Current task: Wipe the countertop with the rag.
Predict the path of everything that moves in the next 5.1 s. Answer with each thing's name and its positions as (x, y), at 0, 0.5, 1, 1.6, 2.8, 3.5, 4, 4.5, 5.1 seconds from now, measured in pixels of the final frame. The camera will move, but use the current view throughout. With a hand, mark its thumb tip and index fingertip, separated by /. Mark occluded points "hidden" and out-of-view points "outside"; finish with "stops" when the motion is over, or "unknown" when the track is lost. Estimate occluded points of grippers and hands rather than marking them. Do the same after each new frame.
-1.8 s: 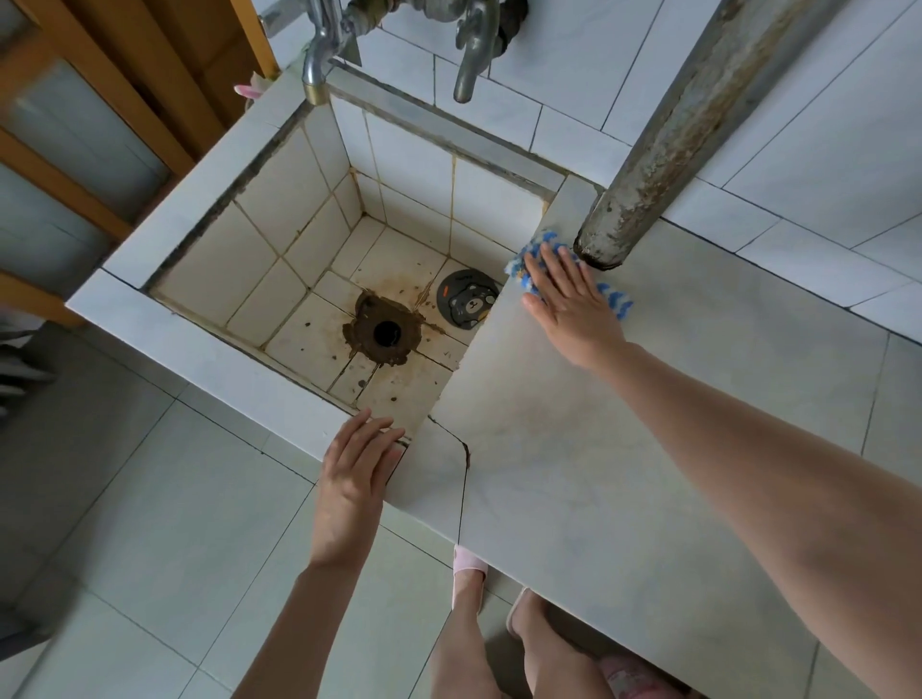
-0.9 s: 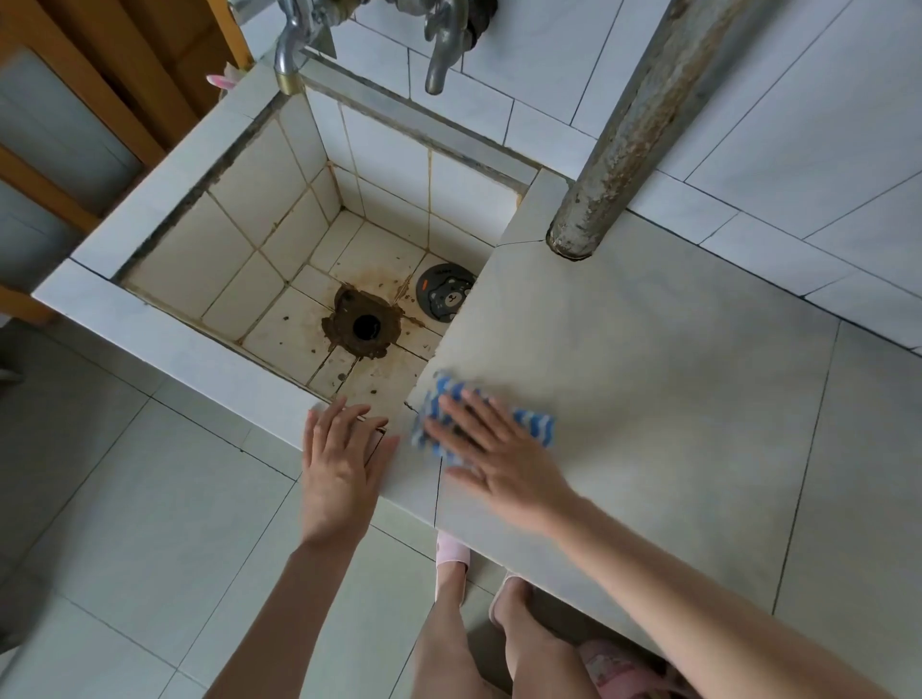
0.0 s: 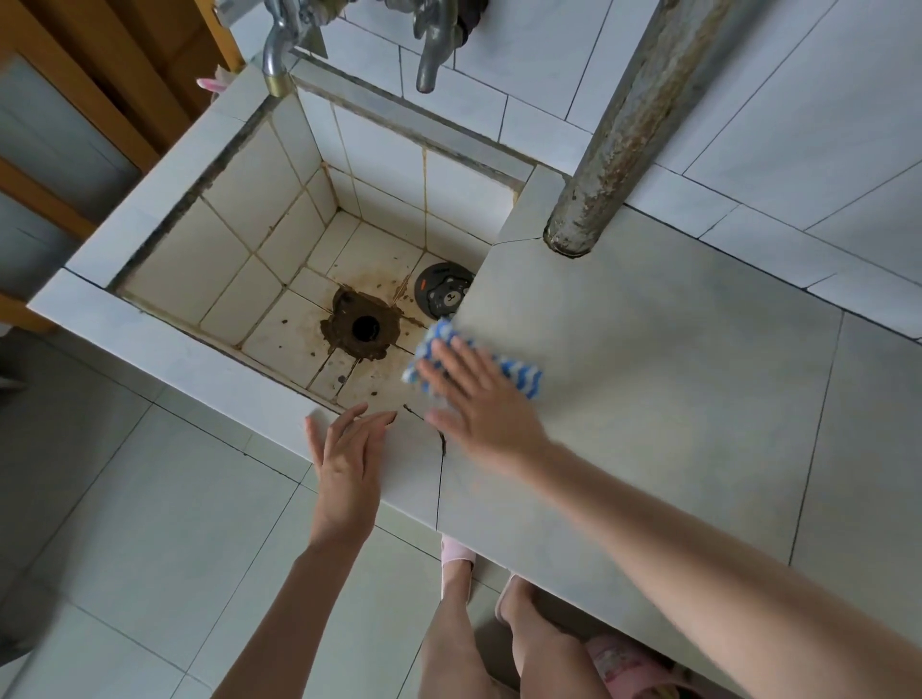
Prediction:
blue and white zigzag rag: (470, 369) (454, 477) (528, 268) (523, 265) (632, 310) (673, 249) (620, 468) (648, 549) (774, 353)
left hand: (372, 422)/(393, 415) (374, 423)/(392, 419) (390, 415)/(399, 409) (397, 416)/(399, 412) (504, 394)/(514, 366) (524, 386)/(534, 361) (547, 412)/(559, 379) (594, 429)/(610, 396) (633, 426)/(648, 392)
right hand: (430, 399)/(429, 362) (433, 526)/(414, 469) (479, 276)/(509, 235) (478, 276)/(504, 234) (604, 330)/(603, 287) (641, 262)/(645, 224) (593, 507)/(580, 453) (627, 591)/(605, 531) (739, 366)/(739, 325)

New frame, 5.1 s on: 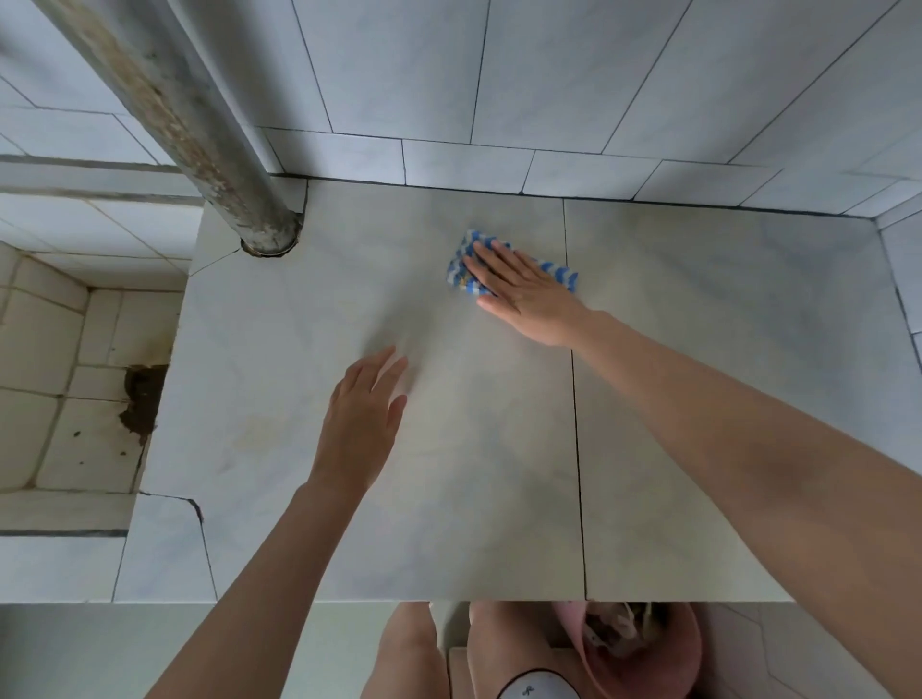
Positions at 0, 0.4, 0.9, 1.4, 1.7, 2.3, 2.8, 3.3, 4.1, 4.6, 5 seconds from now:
blue and white zigzag rag: (507, 268) (524, 218) (518, 317) (521, 532) (550, 497) (592, 289) (599, 232) (589, 293) (621, 536) (572, 545) (416, 544)
left hand: (397, 398)/(400, 359) (402, 390)/(406, 352) (401, 390)/(405, 353) (424, 407)/(421, 364) (433, 416)/(431, 373) (444, 404)/(442, 362) (448, 394)/(445, 353) (452, 391)/(450, 352) (473, 427)/(476, 388) (420, 448)/(431, 412) (356, 497)/(375, 466)
right hand: (481, 293)/(470, 254) (498, 236)/(490, 199) (492, 350)/(482, 310) (505, 587)/(479, 524) (537, 538)/(507, 490) (561, 309)/(556, 268) (570, 246)/(566, 210) (560, 317)/(554, 274) (592, 569)/(577, 511) (526, 544)/(555, 500) (348, 575)/(385, 513)

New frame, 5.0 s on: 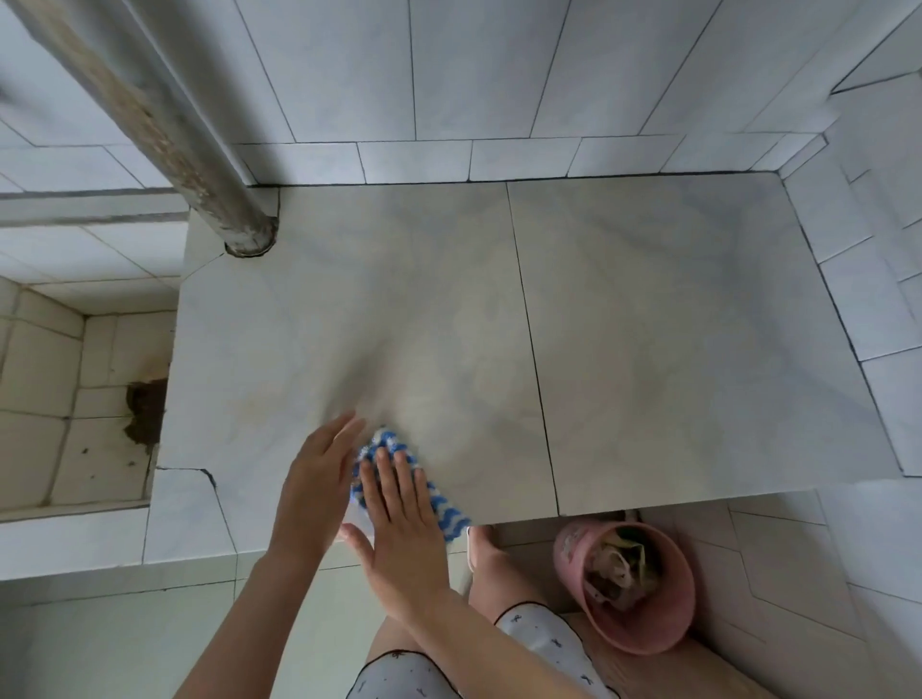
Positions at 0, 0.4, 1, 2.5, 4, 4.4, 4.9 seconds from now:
blue and white zigzag rag: (406, 487) (530, 464) (382, 486) (581, 326) (614, 308) (644, 453) (637, 293)
left hand: (349, 451)/(363, 424) (337, 446)/(350, 416) (303, 459)/(319, 428) (496, 376)/(502, 342) (513, 349)/(516, 314) (536, 366)/(538, 330) (548, 357)/(550, 321)
right hand: (348, 517)/(376, 465) (497, 465)/(513, 430) (336, 514)/(351, 463) (564, 352)/(541, 317) (596, 331)/(579, 299) (629, 496)/(605, 445) (616, 314)/(598, 280)

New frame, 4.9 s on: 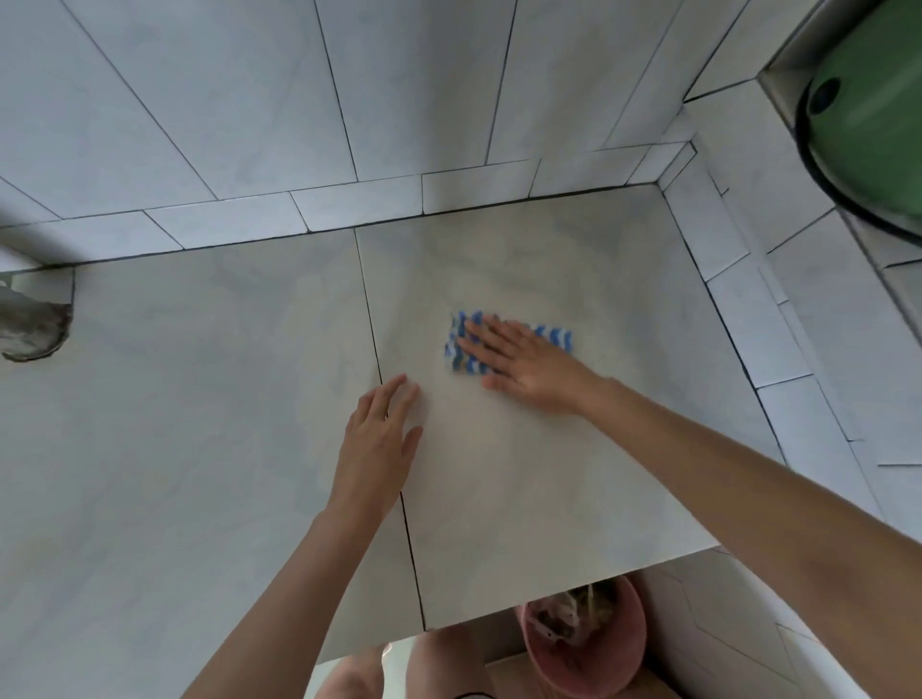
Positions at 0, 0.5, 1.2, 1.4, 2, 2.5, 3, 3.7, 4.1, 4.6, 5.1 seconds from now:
blue and white zigzag rag: (504, 344) (534, 236) (529, 235) (598, 240) (555, 255) (555, 245) (627, 221) (662, 237) (698, 312) (584, 373) (710, 391)
left hand: (411, 430)/(410, 388) (428, 406)/(425, 374) (423, 403)/(425, 374) (420, 402)/(425, 374) (417, 400)/(426, 373) (464, 380)/(460, 349) (469, 372)/(463, 343) (466, 373)/(462, 342) (461, 396)/(462, 359) (434, 445)/(437, 404) (437, 470)/(435, 413)
right hand: (479, 374)/(464, 330) (499, 238)/(509, 207) (498, 233)/(511, 202) (566, 229)/(589, 205) (524, 260)/(530, 228) (522, 253)/(530, 221) (601, 225)/(607, 193) (633, 228)/(655, 204) (669, 312)/(691, 283) (549, 367)/(552, 350) (676, 382)/(697, 352)

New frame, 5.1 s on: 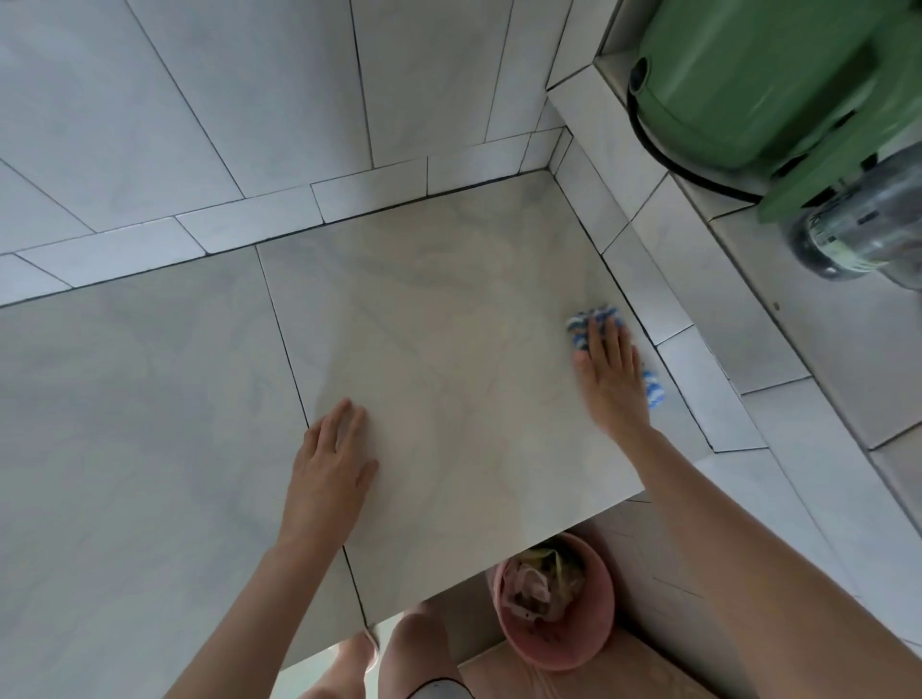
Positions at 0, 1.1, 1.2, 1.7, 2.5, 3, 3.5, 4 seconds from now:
blue and white zigzag rag: (614, 355) (670, 423) (644, 436) (470, 516) (314, 560) (413, 383) (283, 530) (294, 597)
left hand: (366, 470)/(357, 415) (370, 474)/(357, 420) (369, 484)/(359, 429) (324, 522)/(322, 472) (204, 579)/(212, 528) (159, 598)/(151, 547) (110, 614)/(104, 562) (47, 665)/(39, 614)
right hand: (581, 350)/(600, 321) (640, 423)/(662, 389) (615, 431)/(638, 398) (438, 530)/(451, 479) (266, 600)/(282, 537) (367, 385)/(393, 342) (248, 565)/(254, 509) (240, 620)/(291, 561)

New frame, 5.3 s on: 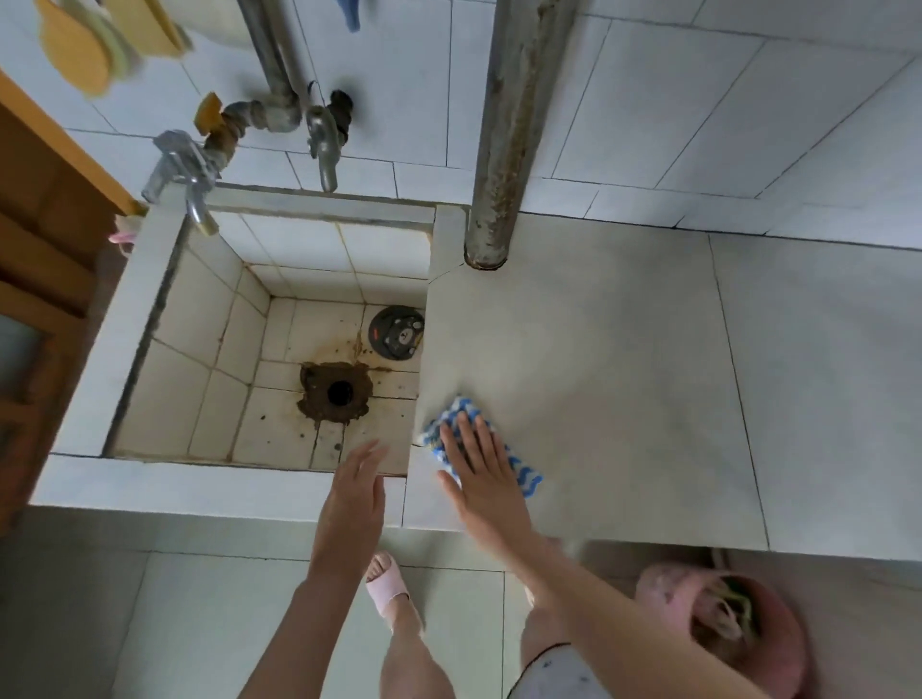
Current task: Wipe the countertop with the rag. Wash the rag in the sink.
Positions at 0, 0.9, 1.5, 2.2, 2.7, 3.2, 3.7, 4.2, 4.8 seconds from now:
blue and white zigzag rag: (478, 450) (404, 484) (318, 485) (217, 413) (216, 308) (224, 276) (219, 271) stops
chrome faucet lever handle: (163, 169) (163, 169) (163, 169) (163, 169) (163, 169) (187, 167) (185, 168) (201, 175) (212, 179)
left hand: (377, 478)/(385, 447) (300, 465)/(315, 436) (235, 447)/(253, 422) (191, 371)/(198, 365) (199, 270)/(206, 275) (202, 243)/(213, 250) (200, 234)/(211, 243) (201, 232)/(208, 235) (193, 233)/(209, 239)
right hand: (446, 460)/(451, 425) (387, 498)/(380, 447) (312, 528)/(277, 466) (227, 396)/(235, 365) (190, 183)/(245, 165) (159, 190)/(196, 133) (148, 197)/(194, 138) (186, 202)/(193, 136) (179, 206)/(199, 135)

